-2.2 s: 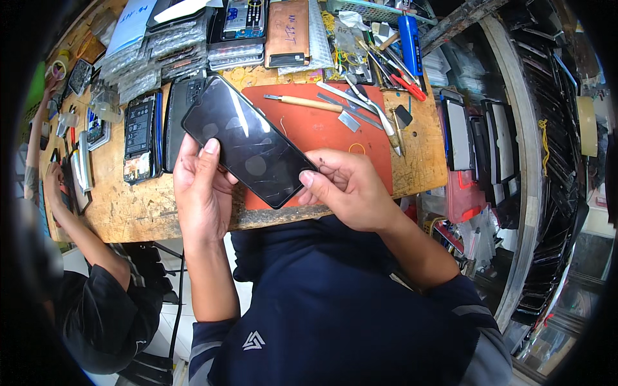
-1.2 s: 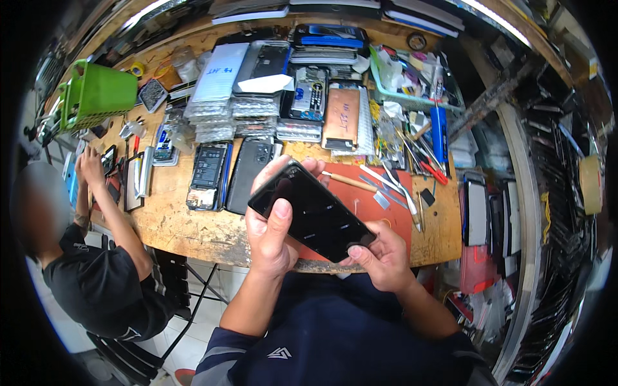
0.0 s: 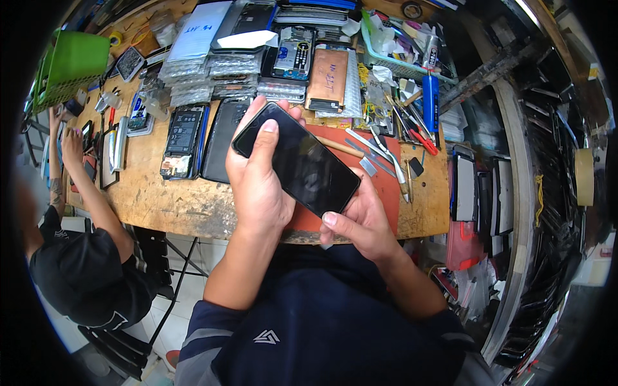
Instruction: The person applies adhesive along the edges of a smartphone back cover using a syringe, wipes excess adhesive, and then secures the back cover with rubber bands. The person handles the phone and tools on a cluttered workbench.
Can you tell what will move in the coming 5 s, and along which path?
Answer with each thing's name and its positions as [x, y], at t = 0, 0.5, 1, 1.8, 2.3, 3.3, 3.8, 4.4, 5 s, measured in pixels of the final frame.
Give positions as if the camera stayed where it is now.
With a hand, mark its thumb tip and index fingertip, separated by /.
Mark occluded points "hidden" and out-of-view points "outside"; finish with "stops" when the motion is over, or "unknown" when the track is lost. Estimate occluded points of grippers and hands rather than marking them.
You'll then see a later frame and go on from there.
black smartphone: [297, 159] [322, 198] [323, 187] [317, 175] [306, 211] [295, 181] [274, 142] [300, 163] [292, 194]
yellow rubber band: hidden hidden [371, 201] [336, 185] [323, 209] [299, 138] [289, 107] [264, 150] hidden
yellow rubber band: hidden hidden hidden hidden hidden [315, 187] [303, 153] [292, 156] [283, 207]
left hand: [272, 123]/[263, 100] [316, 203]/[318, 190] [319, 184]/[326, 175] [313, 173]/[308, 166] [317, 198]/[318, 195] [298, 187]/[297, 180] [260, 130]/[266, 133] [296, 176]/[280, 145] [275, 184]/[272, 165]
right hand: [328, 213]/[332, 175] [343, 207]/[340, 193] [376, 197]/[378, 198] [346, 183]/[341, 192] [334, 208]/[323, 185] [338, 190]/[330, 194] [334, 189]/[348, 134] [358, 75]/[360, 73] [384, 113]/[386, 116]

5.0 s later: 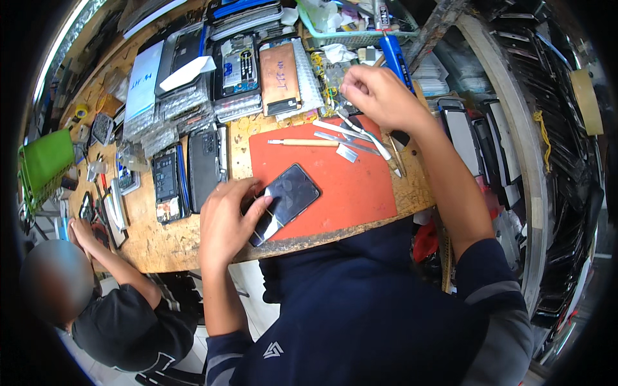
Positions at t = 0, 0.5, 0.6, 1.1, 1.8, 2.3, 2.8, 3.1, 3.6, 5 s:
black smartphone: [280, 203] [281, 200] [281, 201] [284, 196] [233, 188] [277, 203] [284, 188] [269, 195] [255, 191] [263, 163]
yellow rubber band: hidden hidden hidden hidden [240, 227] hidden hidden hidden hidden [278, 195]
yellow rubber band: [275, 218] [277, 221] [280, 223] [264, 217] [239, 206] hidden hidden hidden hidden [271, 178]
yellow rubber band: [340, 93] [297, 179] [296, 191] [303, 185] [270, 166] [290, 198] [294, 181] hidden hidden [255, 140]
yellow rubber band: hidden hidden hidden hidden hidden hidden hidden [285, 195] [272, 189] [264, 157]
left hand: [261, 199]/[253, 181] [268, 176]/[253, 173] [282, 179]/[260, 169] [296, 193]/[284, 184] [215, 158]/[216, 156] [287, 197]/[278, 189] [274, 181]/[274, 174] [268, 193]/[267, 187] [236, 191]/[230, 188] [235, 162]/[246, 152]
right hand: [348, 93]/[352, 94] [333, 183]/[314, 184] [311, 204]/[293, 195] [314, 206]/[290, 186] [342, 185]/[321, 165] [295, 133]/[300, 135] [307, 119]/[308, 119] [292, 194]/[296, 188] [309, 183]/[307, 191] [286, 148]/[284, 146]

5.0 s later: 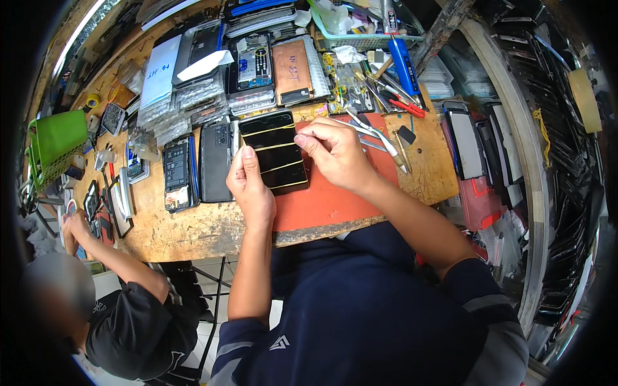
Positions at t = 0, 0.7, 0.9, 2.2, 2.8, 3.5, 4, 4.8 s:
black smartphone: [274, 152] [274, 165] [276, 167] [249, 182] [283, 211] [319, 174] [328, 162] [284, 166]
yellow rubber band: [287, 184] [291, 192] [292, 193] [280, 194] hidden hidden [337, 186] [317, 181]
yellow rubber band: [281, 167] [283, 178] [282, 180] [261, 187] hidden hidden [334, 173] [293, 173]
yellow rubber band: [267, 130] [271, 145] [269, 148] [228, 167] hidden hidden hidden [257, 147]
yellow rubber band: [275, 146] [274, 164] [273, 166] [242, 179] hidden hidden hidden [270, 162]
yellow rubber band: hidden hidden hidden [274, 180] [303, 201] [319, 182] [346, 164] [287, 159]
yellow rubber band: hidden hidden hidden hidden hidden [343, 105] [325, 130] [289, 175]
left hand: [247, 150]/[257, 141] [251, 138]/[242, 116] [256, 141]/[259, 130] [214, 166]/[210, 166] [293, 215]/[285, 208] [331, 159]/[308, 145] [326, 132]/[321, 124] [246, 147]/[242, 141]
right hand: [297, 137]/[295, 136] [327, 106]/[323, 103] [340, 96]/[338, 96] [313, 180]/[314, 181] [266, 118]/[266, 117] [344, 101]/[341, 91] [338, 126]/[335, 119] [343, 174]/[343, 175]

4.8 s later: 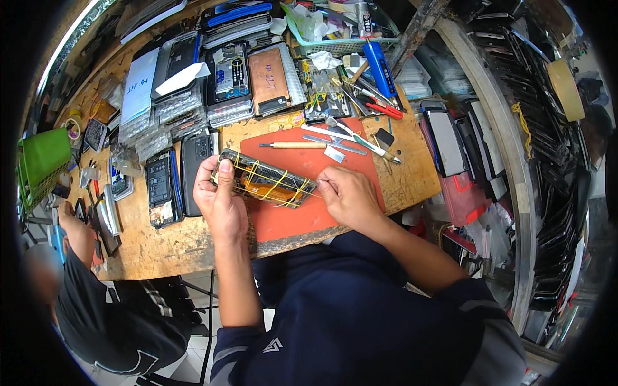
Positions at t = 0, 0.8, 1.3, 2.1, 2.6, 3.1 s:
black smartphone: [265, 179] [275, 165] [273, 165] [260, 172] [269, 173] [266, 171]
yellow rubber band: [298, 192] [293, 193] [290, 194] [288, 205] [288, 202] [281, 212]
yellow rubber band: [274, 185] [274, 173] [273, 164] [266, 173] stops
yellow rubber band: [237, 162] [243, 141] [248, 126] [228, 130] [242, 133] [244, 124]
yellow rubber band: [251, 176] [258, 155] [263, 140] [247, 147] [257, 147] [255, 145]
yellow rubber band: [267, 172] [276, 162] [282, 155] [270, 158] [277, 161] [273, 164]
yellow rubber band: [270, 188] [264, 181] [259, 175] [252, 186] [256, 188] [250, 187]
left hand: [226, 163]/[222, 157] [209, 155]/[222, 124] [234, 146]/[273, 122] [229, 151]/[248, 126] [241, 151]/[268, 131] [234, 152]/[265, 124]
right hand: [324, 183]/[324, 184] [293, 215]/[292, 171] [321, 201]/[309, 205] [317, 206]/[315, 215] [317, 205]/[311, 215] [320, 214]/[303, 221]

